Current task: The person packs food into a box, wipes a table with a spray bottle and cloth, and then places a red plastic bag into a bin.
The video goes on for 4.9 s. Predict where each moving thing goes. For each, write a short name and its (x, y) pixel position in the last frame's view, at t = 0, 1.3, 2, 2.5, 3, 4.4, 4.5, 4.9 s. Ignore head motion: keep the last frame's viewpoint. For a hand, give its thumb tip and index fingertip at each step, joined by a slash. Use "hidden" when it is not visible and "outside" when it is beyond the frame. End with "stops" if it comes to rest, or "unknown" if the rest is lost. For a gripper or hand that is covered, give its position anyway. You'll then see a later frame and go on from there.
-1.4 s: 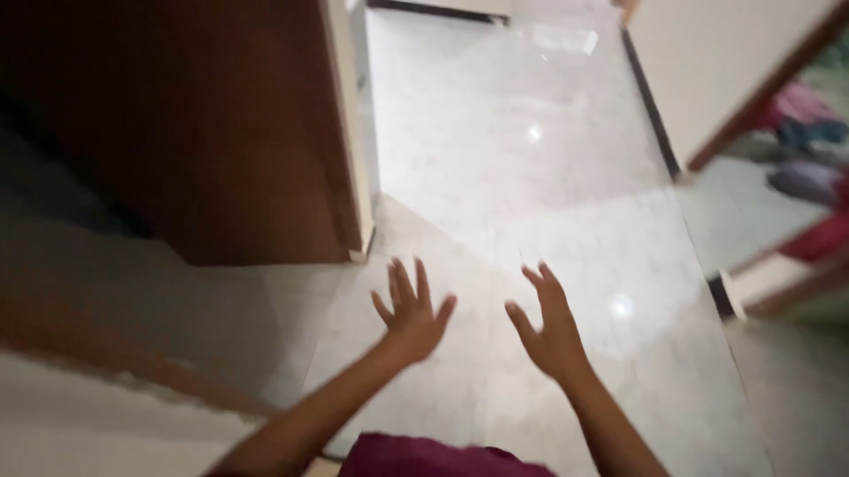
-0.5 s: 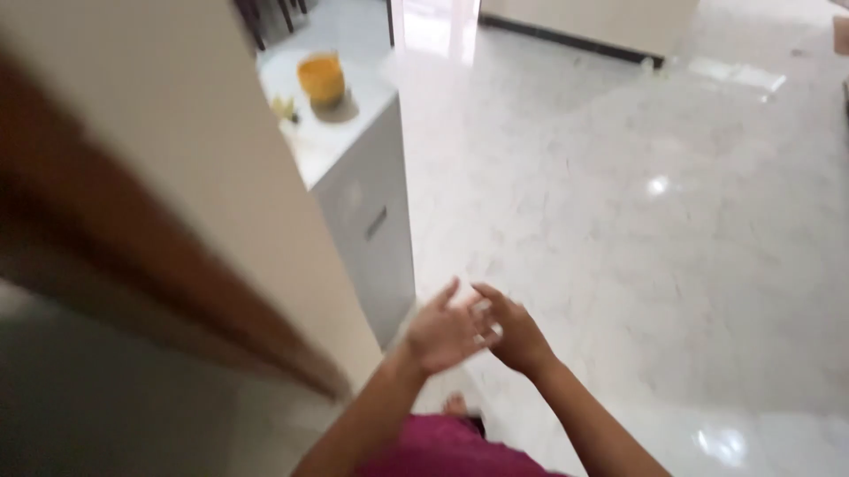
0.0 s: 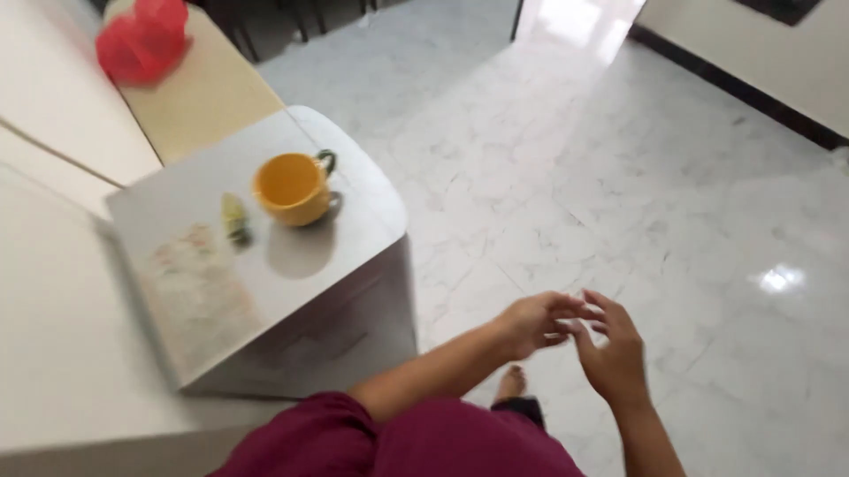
left hand: (562, 300)/(583, 309) outside outside outside outside outside outside outside
right hand: (576, 326)/(585, 296) outside outside outside outside outside outside outside

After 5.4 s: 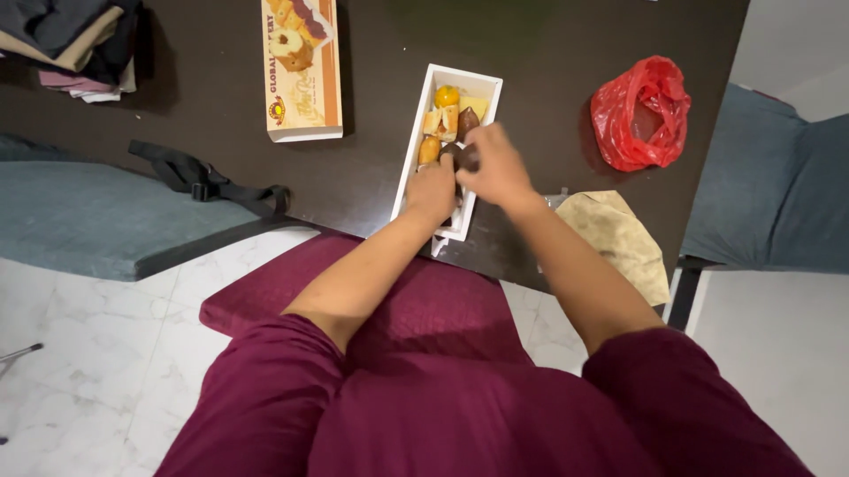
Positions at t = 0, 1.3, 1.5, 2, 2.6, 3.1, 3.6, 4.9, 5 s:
brown salak fruit: (468, 158) (554, 180) (549, 179) (551, 169) stops
brown salak fruit: (468, 122) (468, 122) (468, 122) (467, 123) (458, 147) (488, 171) (524, 202) (509, 194) (502, 197)
brown salak fruit: hidden (461, 160) (461, 165) (454, 168) (412, 146) (471, 146) (540, 193) (525, 175) (521, 172)
golden pastry roll piece: (291, 49) (291, 49) (291, 49) (291, 49) (291, 49) (291, 49) (291, 49) (306, 27) (341, 39)
left hand: (453, 198)/(444, 170) (442, 170)/(456, 153) (447, 165)/(456, 151) (444, 178)/(450, 148) (422, 167)/(403, 144) (484, 155)/(466, 163) (482, 192)/(482, 180) (294, 20)/(299, 24) (329, 38)/(328, 31)
right hand: (466, 172)/(474, 144) (537, 187)/(561, 162) (537, 186)/(558, 161) (467, 151)/(470, 104) (457, 159)/(464, 140) (500, 155)/(486, 146) (510, 199)/(522, 190) (497, 191)/(535, 164) (493, 185)/(531, 157)

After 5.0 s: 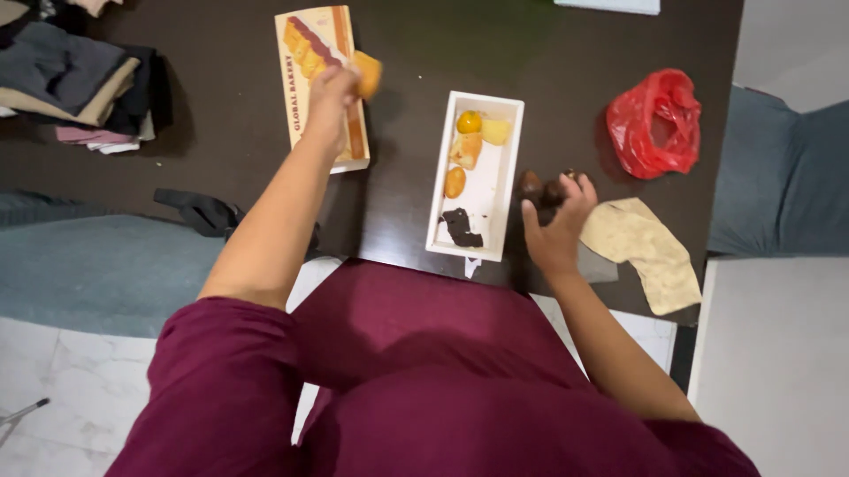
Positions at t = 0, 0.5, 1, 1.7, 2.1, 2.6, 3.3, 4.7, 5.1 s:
golden pastry roll piece: (363, 76) (480, 155) (495, 184) (493, 186) (484, 167) (482, 160) (488, 141) (477, 183) (477, 183)
left hand: (354, 77)/(349, 68) (459, 150)/(464, 139) (487, 197)/(475, 150) (454, 170)/(437, 140) (445, 185)/(439, 161) (446, 183)/(439, 162) (445, 184)/(439, 160) (384, 141)/(392, 114) (311, 130)/(291, 97)
right hand: (528, 206)/(565, 178) (519, 219)/(536, 194) (494, 224)/(516, 194) (482, 202)/(496, 159) (497, 175)/(481, 145) (484, 186)/(485, 141) (490, 173)/(488, 148) (485, 230)/(503, 203) (488, 229)/(506, 206)

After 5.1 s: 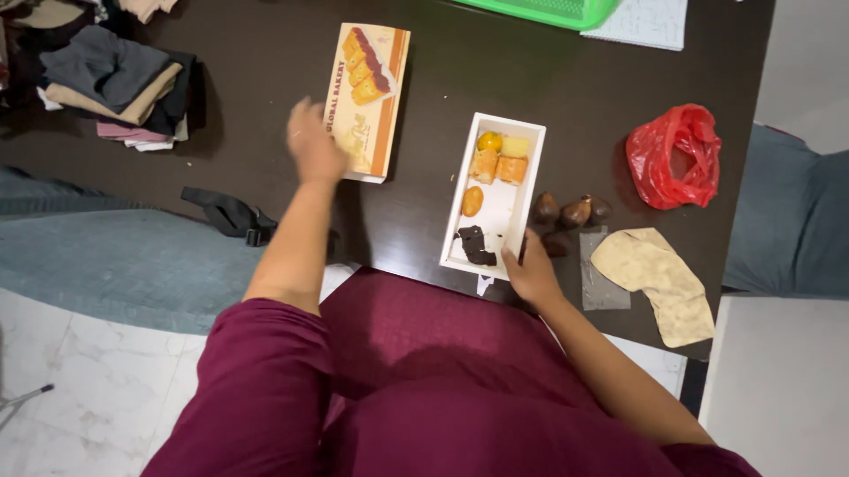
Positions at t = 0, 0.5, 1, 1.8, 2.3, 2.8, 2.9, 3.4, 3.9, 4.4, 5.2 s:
white cardboard tray: (494, 196) (501, 197) (500, 226) (485, 230) (476, 234) (470, 225) (474, 216) (482, 224) (504, 233) (517, 240) (513, 240)
Global Bakery box sleeve: (365, 102) (390, 80) (420, 76) (422, 61) (417, 89) (404, 81) (398, 86) (401, 67) (462, 42) (522, 39) (528, 83)
left hand: (338, 140)/(322, 108) (361, 145)/(358, 141) (404, 136)/(378, 109) (406, 128)/(396, 100) (407, 144)/(416, 156) (400, 135)/(409, 144) (405, 138)/(415, 149) (416, 135)/(426, 144) (472, 120)/(473, 130) (506, 109)/(496, 109) (496, 147)/(497, 169)
right hand: (504, 247)/(523, 226) (536, 247)/(531, 243) (559, 278)/(549, 241) (543, 278)/(528, 237) (529, 267)/(513, 234) (532, 263)/(520, 226) (532, 259)/(523, 222) (536, 276)/(523, 233) (561, 176)/(550, 152) (575, 118)/(556, 107) (566, 157)/(535, 154)

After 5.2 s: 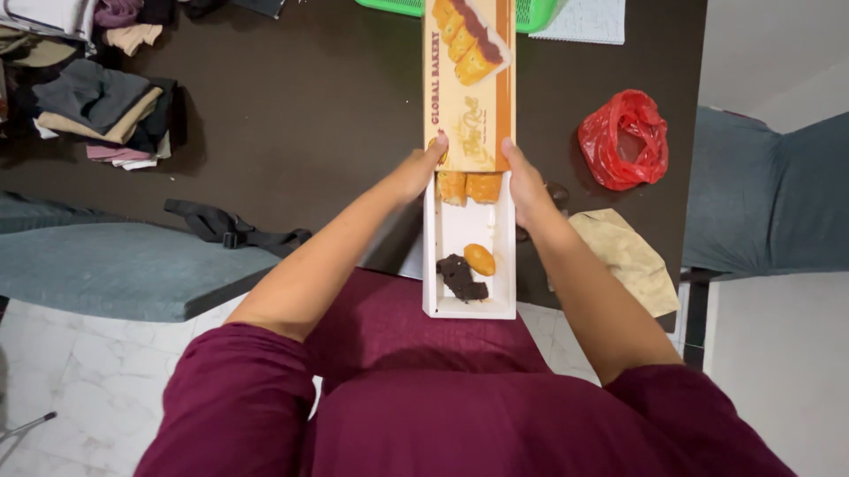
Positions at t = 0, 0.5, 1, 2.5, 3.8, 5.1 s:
white cardboard tray: (470, 225) (467, 271) (452, 285) hidden hidden hidden
Global Bakery box sleeve: (470, 80) (461, 166) (450, 195) (418, 183) (400, 106) (409, 79)
brown salak fruit: (507, 199) (507, 199) (507, 199) (494, 203) hidden (396, 97)
brown salak fruit: (557, 196) (557, 196) (557, 196) (516, 187) (494, 124) (417, 79)
left hand: (443, 138)/(452, 162) (439, 222)/(449, 244) (435, 206)/(453, 224) (403, 196)/(415, 210) (399, 195)/(410, 141) (420, 168)/(376, 96)
right hand: (507, 143)/(483, 144) (498, 224)/(473, 226) (486, 252)/(470, 240) (485, 217)/(498, 186) (476, 130)/(493, 103) (449, 83)/(465, 61)

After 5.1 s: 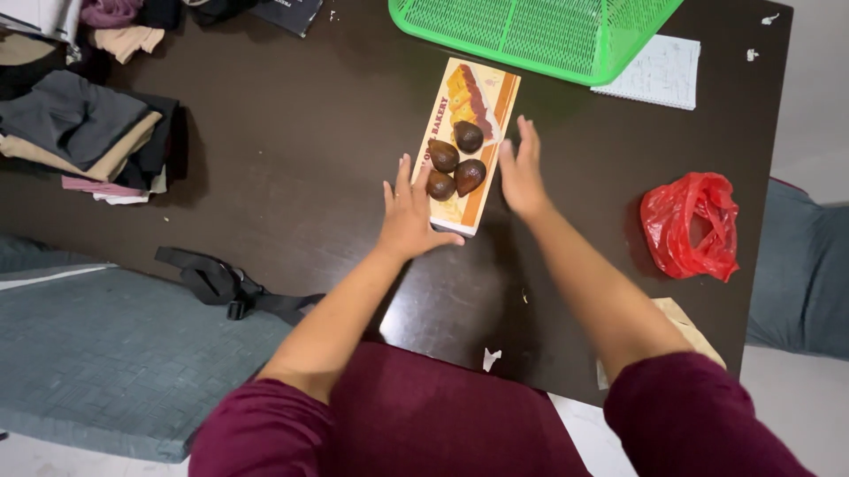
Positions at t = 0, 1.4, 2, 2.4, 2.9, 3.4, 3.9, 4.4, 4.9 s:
Global Bakery box sleeve: (463, 144) (484, 177) (484, 177) (484, 177) (484, 177) (484, 177) hidden hidden hidden
beige cloth: (683, 331) (683, 331) (707, 356) (733, 381) (772, 258) (696, 161) (639, 263) (658, 414) (681, 390)
clear plastic wrapper: (612, 354) (612, 354) (651, 382) (640, 468) hidden hidden hidden hidden hidden
red plastic bag: (690, 227) (690, 227) (690, 227) (690, 227) (690, 227) (667, 346) (677, 391) outside outside
left hand: (463, 243)/(421, 159) (548, 357)/(555, 297) (641, 382)/(631, 373) (651, 461)/(639, 422) (677, 284)/(703, 248) (663, 395)/(655, 380) (677, 427)/(655, 424) outside (641, 429)/(589, 412)
right hand: (502, 146)/(521, 120) (696, 298)/(729, 280) (726, 350)/(716, 337) (767, 366)/(737, 352) (794, 252)/(775, 228) (680, 175)/(666, 162) (630, 280)/(611, 273) (665, 391)/(638, 391) (700, 360)/(683, 326)

